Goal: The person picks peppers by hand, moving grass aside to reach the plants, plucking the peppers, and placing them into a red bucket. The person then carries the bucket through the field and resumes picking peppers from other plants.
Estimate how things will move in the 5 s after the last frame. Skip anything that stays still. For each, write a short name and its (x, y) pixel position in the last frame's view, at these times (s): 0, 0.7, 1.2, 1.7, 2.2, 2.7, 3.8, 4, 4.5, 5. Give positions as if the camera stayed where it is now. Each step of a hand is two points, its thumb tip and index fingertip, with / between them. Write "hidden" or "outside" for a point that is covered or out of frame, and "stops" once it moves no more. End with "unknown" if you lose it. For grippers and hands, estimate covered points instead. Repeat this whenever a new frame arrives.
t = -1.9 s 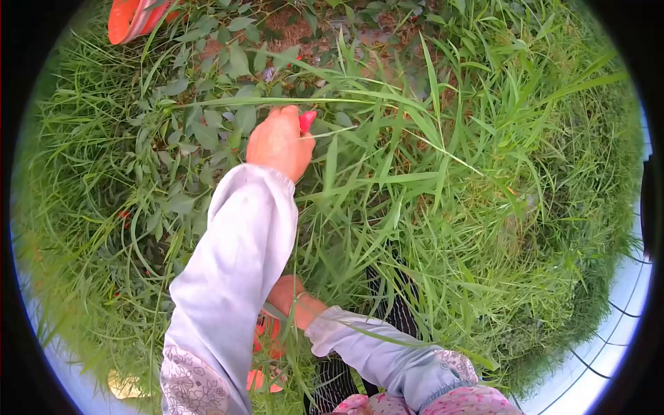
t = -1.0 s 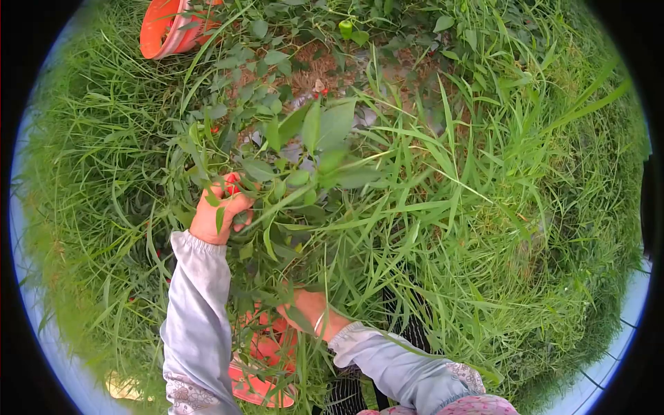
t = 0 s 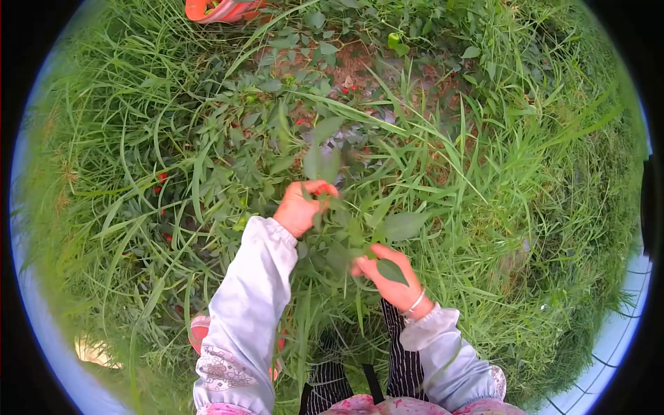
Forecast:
handful of red peppers: (322, 191) (354, 247) hidden hidden hidden hidden (278, 63) (284, 71) (295, 87) (321, 52)
small red pepper: hidden (293, 181) hidden hidden hidden (302, 160) hidden hidden hidden hidden
left hand: (331, 203)/(336, 198) (345, 250)/(345, 238) (349, 253)/(345, 244) (349, 256)/(351, 248) (347, 265)/(345, 259) (347, 266)/(342, 253) (293, 64)/(294, 62) (299, 72)/(291, 70) (299, 96)/(294, 93) (331, 57)/(336, 53)
right hand: (361, 265)/(356, 258) (361, 165)/(355, 164) (312, 199)/(310, 194) (319, 229)/(322, 222) (320, 163)/(318, 160) (288, 145)/(297, 136) (291, 199)/(282, 188) (296, 203)/(283, 191) (289, 205)/(284, 185) (291, 189)/(288, 156)

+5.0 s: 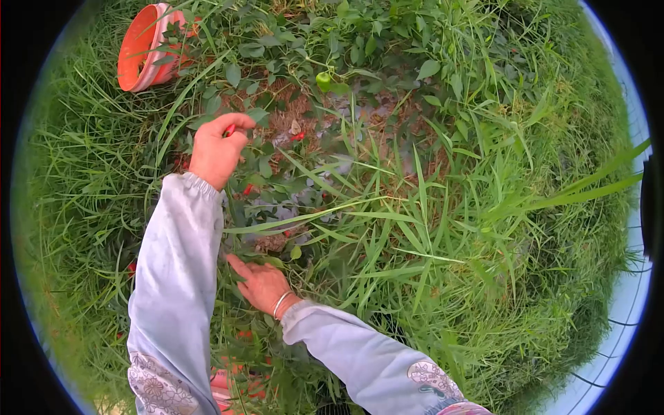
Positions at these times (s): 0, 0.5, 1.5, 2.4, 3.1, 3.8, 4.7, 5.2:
handful of red peppers: (230, 130) (318, 112) hidden outside hidden hidden hidden hidden
round green pepper: (324, 81) (327, 102) hidden hidden hidden hidden hidden hidden
left hand: (243, 135)/(250, 124) (354, 77)/(342, 90) (244, 376)/(235, 363) outside outside (245, 347)/(239, 334) (270, 275)/(265, 264) (258, 280)/(259, 275)
right hand: (243, 285)/(231, 253) (259, 271)/(261, 238) (241, 374)/(234, 350) outside (209, 340)/(176, 318) (331, 315)/(308, 284) (321, 272)/(304, 248) (318, 290)/(301, 266)

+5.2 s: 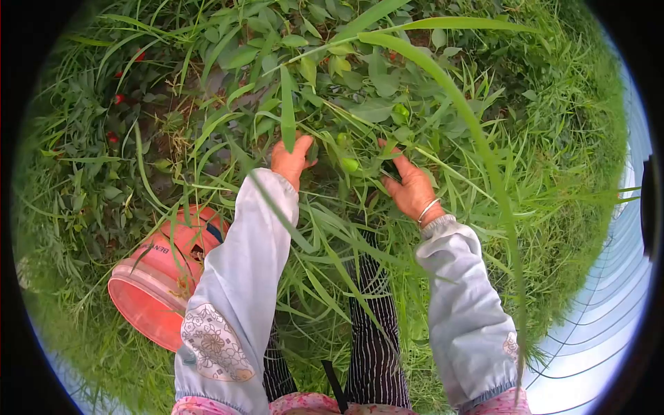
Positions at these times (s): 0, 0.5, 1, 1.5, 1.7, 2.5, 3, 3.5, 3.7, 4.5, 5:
small green pepper: hidden hidden hidden hidden hidden hidden hidden hidden (284, 190) (152, 325) hidden
left hand: (307, 139)/(305, 136) (306, 187)/(300, 173) (342, 163)/(329, 152) (334, 155)/(336, 156) (348, 165)/(337, 159) (259, 145)/(262, 136) (308, 133)/(301, 123) (290, 142)/(283, 135) (288, 168)/(288, 168) (153, 328)/(150, 315) (159, 340)/(153, 323)
right hand: (382, 181)/(384, 146) (377, 195)/(369, 166) (376, 199)/(369, 173) (369, 207)/(365, 182) (372, 208)/(364, 186) (392, 180)/(390, 158) (390, 167)/(388, 146) (395, 161)/(389, 140) (399, 156)/(391, 136) (385, 190)/(385, 159) (377, 256)/(370, 230)

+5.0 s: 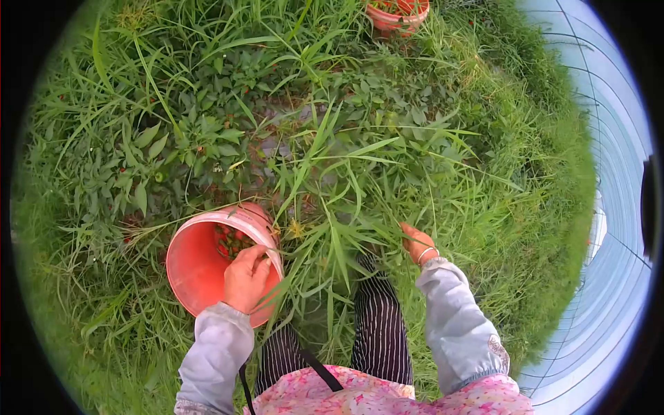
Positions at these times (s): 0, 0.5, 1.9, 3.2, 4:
left hand: (267, 265)/(264, 250) (373, 174)/(371, 150) (377, 204)/(378, 195) (345, 206)/(331, 204) (357, 214)/(350, 199)
right hand: (401, 242)/(397, 225) (407, 243)/(401, 233) (382, 170)/(381, 159) (366, 178)/(362, 172) (371, 175)/(365, 164)

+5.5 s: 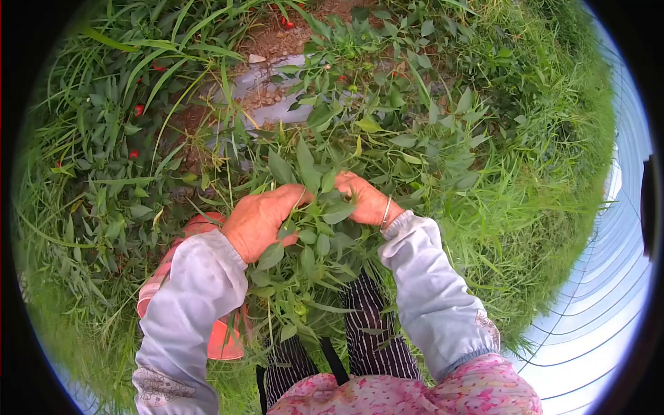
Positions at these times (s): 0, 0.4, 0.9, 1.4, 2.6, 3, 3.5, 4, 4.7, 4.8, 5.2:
handful of green peppers: hidden hidden hidden hidden (217, 339) (218, 349) (211, 359) (220, 368) (232, 352) (230, 380) (197, 370)
left hand: (294, 234)/(306, 201) (287, 241)/(291, 217) (298, 254)/(304, 224) (303, 269)/(300, 243) (243, 355)/(232, 335) (240, 360)/(218, 349) (233, 361)/(219, 357) (216, 353)/(216, 353) (244, 348)/(242, 346) (247, 381)/(242, 377) (217, 375)/(210, 370)
right hand: (325, 211)/(316, 204) (321, 210)/(311, 198) (315, 208)/(304, 200) (334, 219)/(318, 214) (233, 327)/(239, 315) (230, 318)/(228, 329) (228, 295)/(224, 307) (299, 270)/(300, 244) (254, 362)/(264, 354) (260, 384)/(269, 384) (294, 345)/(285, 342)

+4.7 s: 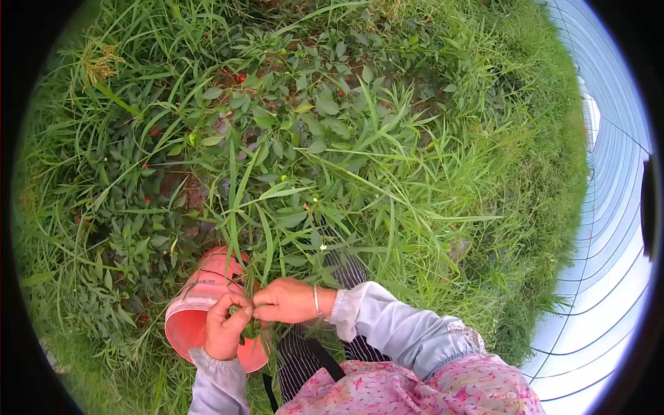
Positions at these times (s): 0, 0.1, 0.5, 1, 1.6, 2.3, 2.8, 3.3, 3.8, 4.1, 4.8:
handful of green peppers: (240, 316) (238, 334) (215, 348) hidden hidden hidden hidden hidden hidden hidden hidden
left hand: (248, 311)/(247, 310) (251, 333)/(247, 331) (233, 351)/(227, 347) (224, 331)/(216, 324) (288, 167)/(287, 148) (334, 196)/(340, 177) (332, 187)/(338, 168) (329, 182)/(339, 161) (337, 96)/(333, 88) (344, 102)/(346, 99) (353, 118)/(349, 122)
right hand: (256, 319)/(265, 316) (261, 332)/(271, 337) (264, 255)/(261, 260) (356, 185)/(354, 159) (355, 234)/(346, 212) (366, 204)/(355, 192) (356, 112)/(359, 114) (346, 107)/(351, 108) (342, 123)/(341, 121) (337, 127)/(335, 121) (354, 118)/(353, 115)

